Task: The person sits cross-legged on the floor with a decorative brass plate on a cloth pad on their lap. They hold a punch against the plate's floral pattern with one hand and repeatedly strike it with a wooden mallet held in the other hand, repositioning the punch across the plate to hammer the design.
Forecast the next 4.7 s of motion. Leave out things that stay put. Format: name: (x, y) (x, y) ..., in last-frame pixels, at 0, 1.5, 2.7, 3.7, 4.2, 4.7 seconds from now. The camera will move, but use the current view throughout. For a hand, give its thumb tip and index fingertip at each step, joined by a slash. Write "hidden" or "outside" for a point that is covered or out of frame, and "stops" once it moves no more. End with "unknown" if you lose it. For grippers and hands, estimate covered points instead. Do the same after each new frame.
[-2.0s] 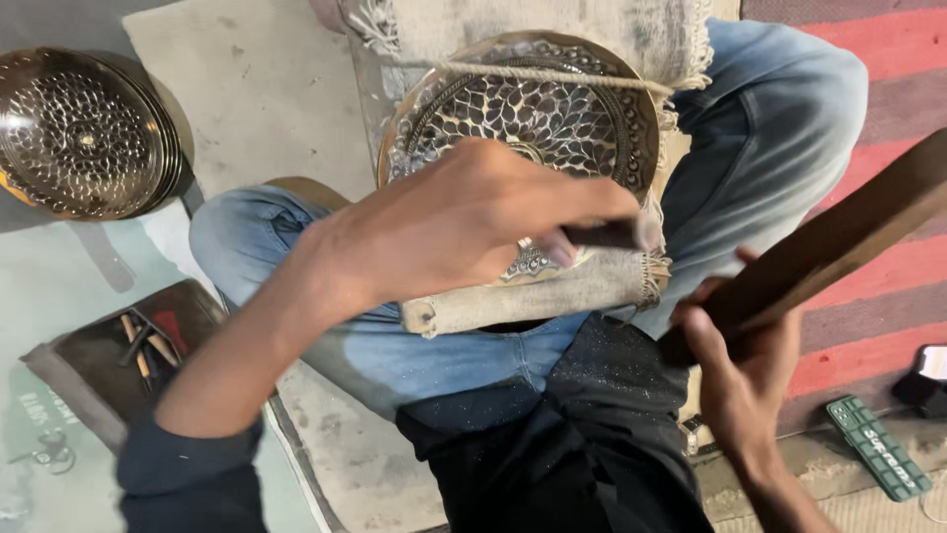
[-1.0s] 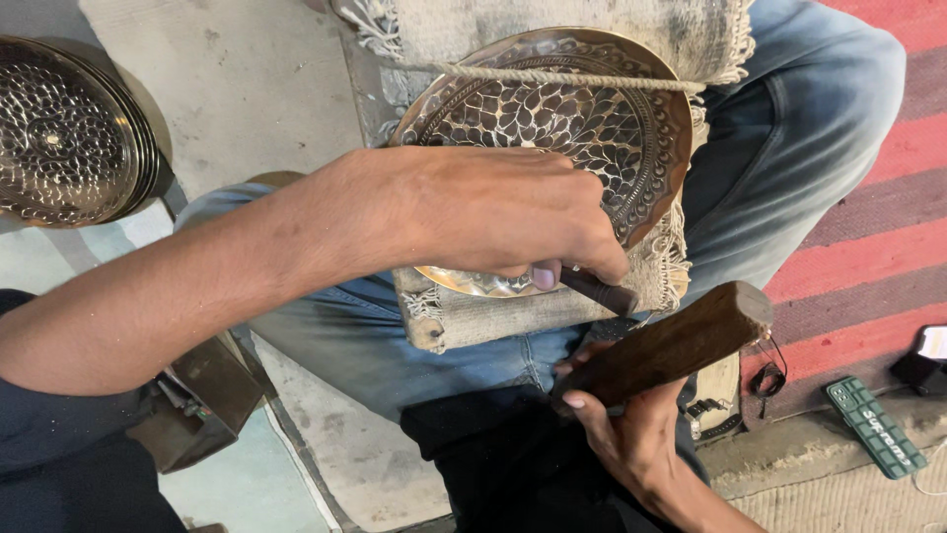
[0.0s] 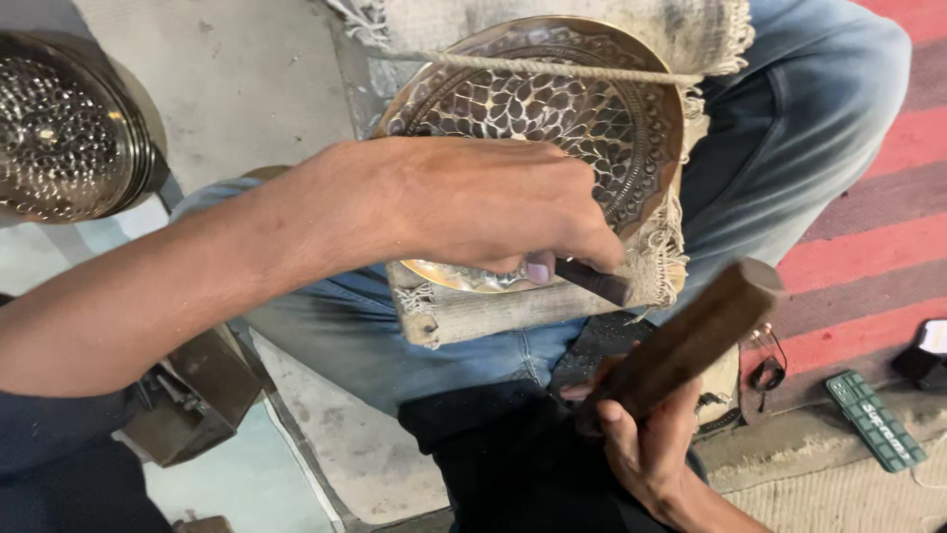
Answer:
metal punch: (586, 278) (568, 282) (582, 265) (432, 194) (404, 229) (471, 159)
wooden mallet: (684, 343) (627, 333) (674, 333) (642, 144) (780, 125) (839, 283)
left hand: (532, 248)/(594, 264) (519, 246)/(557, 265) (514, 256)/(581, 271) (402, 226)/(424, 171) (411, 213)/(412, 184) (484, 183)/(497, 142)
right hand: (604, 406)/(652, 356) (585, 382)/(611, 349) (620, 380)/(642, 353) (717, 180)/(732, 94) (740, 187)/(740, 125) (735, 250)/(779, 215)

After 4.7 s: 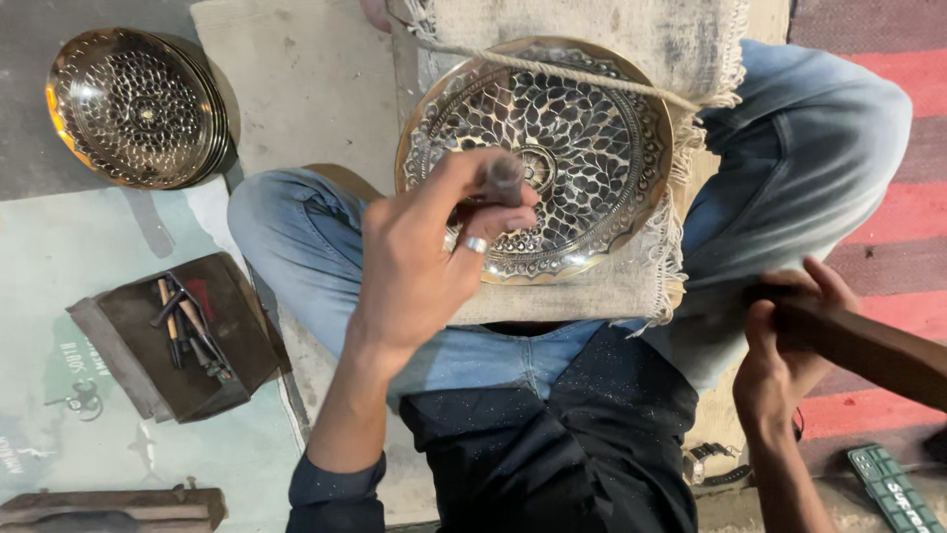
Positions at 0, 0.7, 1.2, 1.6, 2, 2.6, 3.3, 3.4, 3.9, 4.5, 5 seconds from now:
metal punch: (502, 179) (591, 222) (585, 226) (582, 226) (585, 229) (593, 232) (596, 227) (589, 224) (584, 226) (577, 229) (586, 227)
wooden mallet: (866, 348) (765, 247) (695, 241) (723, 252) (737, 257) (736, 256) (781, 278) (728, 246) (848, 257) (694, 241) (776, 256)
left hand: (511, 204)/(526, 166) (545, 212)/(593, 203) (546, 216)/(594, 205) (533, 199)/(586, 208) (537, 192)/(583, 213) (521, 177)/(569, 216) (537, 194)/(597, 205) (535, 196)/(600, 205) (531, 222)/(585, 204) (533, 225)/(576, 205) (532, 215)/(581, 208)
right hand: (757, 304)/(805, 274) (736, 265)/(784, 258) (718, 257)/(752, 248) (712, 262)/(742, 245) (719, 264)/(753, 250) (715, 256)/(757, 244) (728, 247)/(766, 241) (729, 259)/(759, 249) (732, 276)/(787, 254) (720, 244)/(746, 239) (709, 260)/(750, 233)

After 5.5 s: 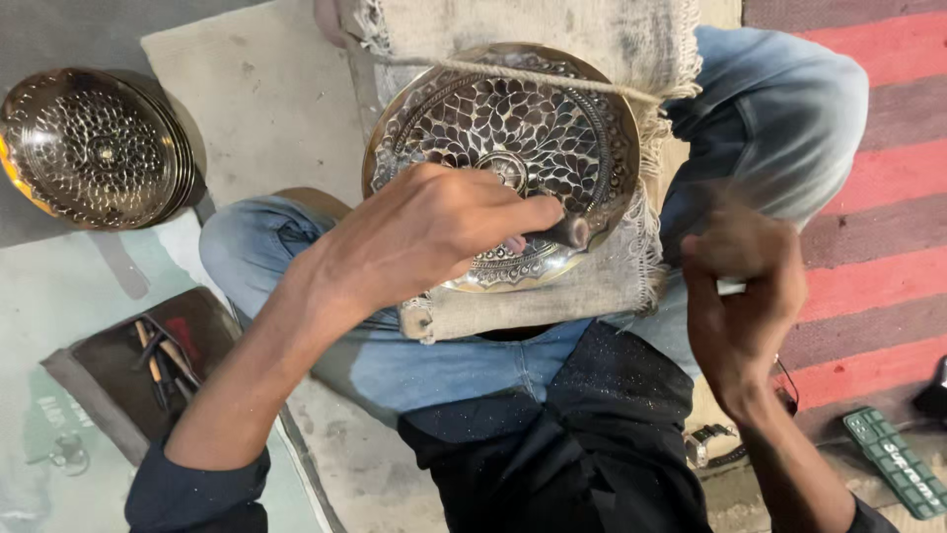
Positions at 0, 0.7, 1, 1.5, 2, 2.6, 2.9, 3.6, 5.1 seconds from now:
metal punch: (562, 231) (564, 229) (556, 235) (573, 233) (571, 229) (567, 230) (563, 235) (562, 237) (473, 230)
wooden mallet: (737, 237) (836, 240) (741, 215) (842, 263) (825, 219) (716, 234) (667, 229) (664, 235) (715, 67)
left hand: (512, 216)/(564, 213) (501, 213)/(556, 206) (495, 212)/(555, 217) (519, 227)/(566, 208) (528, 224)/(567, 205) (511, 219)/(555, 210) (519, 219)/(558, 213) (516, 211)/(556, 217) (460, 238)/(470, 207)
right hand: (693, 250)/(721, 230) (724, 233)/(771, 213) (717, 245)/(753, 214) (732, 236)/(802, 207) (719, 237)/(776, 217) (702, 242)/(724, 213) (691, 231)/(710, 231) (692, 235)/(708, 233) (812, 103)/(841, 21)

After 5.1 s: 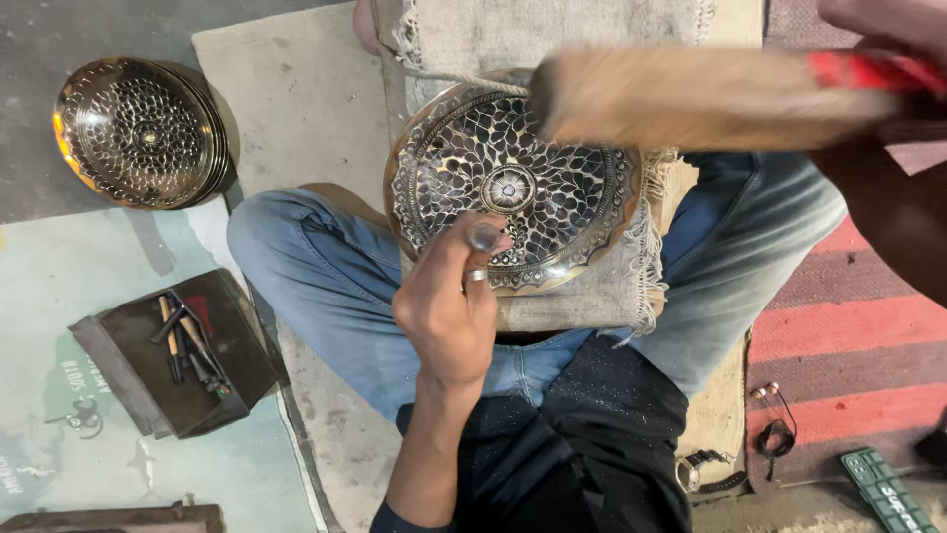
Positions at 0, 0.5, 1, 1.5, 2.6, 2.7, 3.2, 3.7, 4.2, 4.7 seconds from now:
metal punch: (484, 237) (475, 230) hidden hidden (461, 228) (456, 257) (364, 91) (406, 102) (379, 135) (376, 253)
wooden mallet: (732, 98) (655, 137) (621, 176) (608, 184) (617, 156) (664, 121) (714, 37) (751, 35) (717, 27) (900, 178)
thin beige rope: (496, 86) (496, 86) (496, 86) (496, 86) (496, 86) (496, 86) (520, 100) (534, 102) (521, 147) (522, 137)
left hand: (471, 244)/(483, 214) (472, 250)/(472, 209) (467, 241)/(474, 215) (458, 255)/(464, 216) (454, 246)/(463, 217) (455, 243)/(458, 225) (382, 129)/(381, 81) (407, 145)/(422, 94) (399, 156)/(382, 134) (426, 227)/(400, 200)
right hand: (826, 138)/(857, 62) (775, 98)/(744, 47) (719, 141)/(697, 84) (723, 171)/(701, 86) (761, 123)/(725, 91) (749, 131)/(760, 80) (620, 169)/(657, 112) (621, 172)/(648, 111) (619, 170)/(648, 131) (847, 170)/(872, 155)

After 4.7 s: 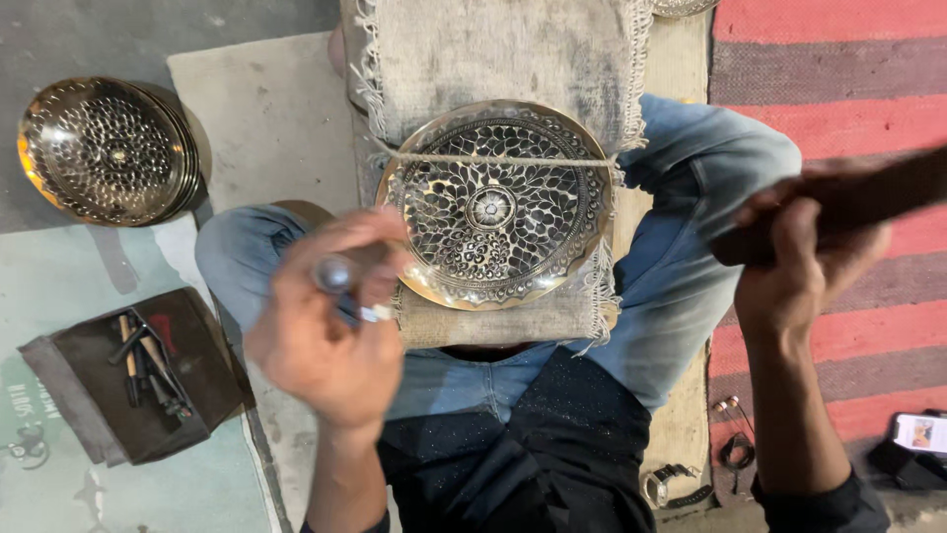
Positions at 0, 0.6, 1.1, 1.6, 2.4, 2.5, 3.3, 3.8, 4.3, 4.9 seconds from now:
metal punch: (346, 269) (549, 215) (546, 216) (547, 218) (536, 225) (543, 219) (487, 220) (505, 229) (499, 226) (493, 229)
wooden mallet: (836, 204) (735, 184) (719, 177) (693, 186) (662, 196) (731, 170) (834, 114) (658, 181) (708, 157) (630, 194)
left hand: (397, 245)/(371, 218) (514, 211)/(543, 191) (500, 214)/(533, 188) (494, 219)/(534, 192) (495, 219)/(534, 210) (504, 212)/(538, 194) (487, 229)/(495, 202) (477, 241)/(501, 207) (475, 241)/(495, 206) (463, 253)/(492, 205)
right hand: (790, 196)/(811, 183) (713, 215)/(748, 184) (729, 168)/(751, 129) (720, 178)/(731, 163) (718, 193)/(725, 163) (710, 179)/(742, 160) (743, 188)/(803, 127) (758, 169)/(732, 125) (742, 195)/(709, 137) (721, 193)/(704, 134)

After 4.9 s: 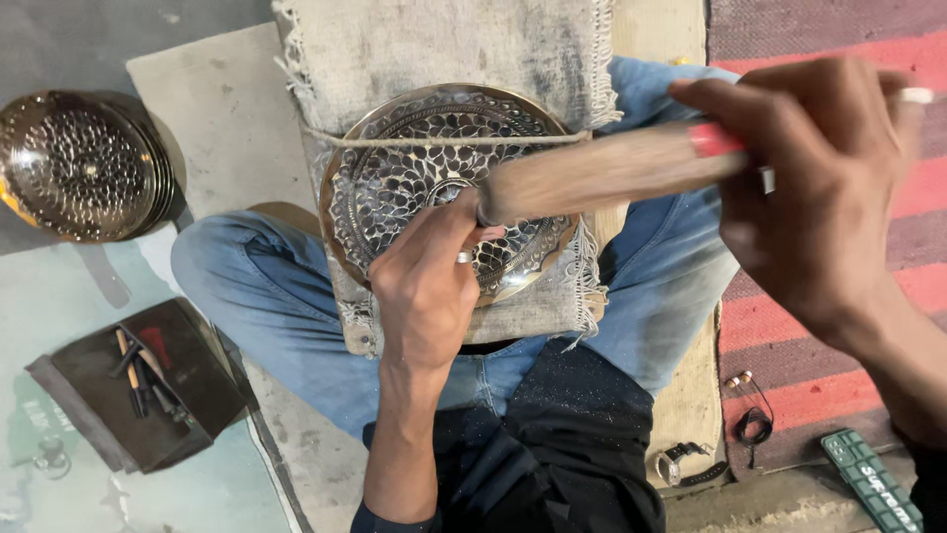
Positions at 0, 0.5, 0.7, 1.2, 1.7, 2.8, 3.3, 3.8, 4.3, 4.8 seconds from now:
metal punch: (485, 213) (484, 218) (490, 214) (495, 215) (473, 222) (474, 223) (478, 217) (470, 213) (457, 226) (473, 220)
wooden mallet: (629, 166) (626, 168) (636, 160) (639, 158) (724, 125) (609, 159) (642, 154) (727, 67) (874, 78) (762, 55)
left hand: (457, 240)/(481, 190) (461, 230)/(482, 203) (471, 215)/(491, 195) (466, 216)/(489, 197) (466, 233)/(473, 205) (461, 238)/(468, 202) (461, 241)/(478, 201) (467, 219)/(468, 198) (481, 231)/(467, 210) (469, 242)/(474, 205)
right hand: (728, 158)/(705, 95) (736, 160)/(714, 108) (752, 163)/(729, 121) (771, 152)/(751, 93) (786, 155)/(821, 83) (726, 150)/(715, 98) (714, 154)/(691, 111) (719, 138)/(761, 91) (760, 138)/(784, 108) (729, 118)/(724, 62)

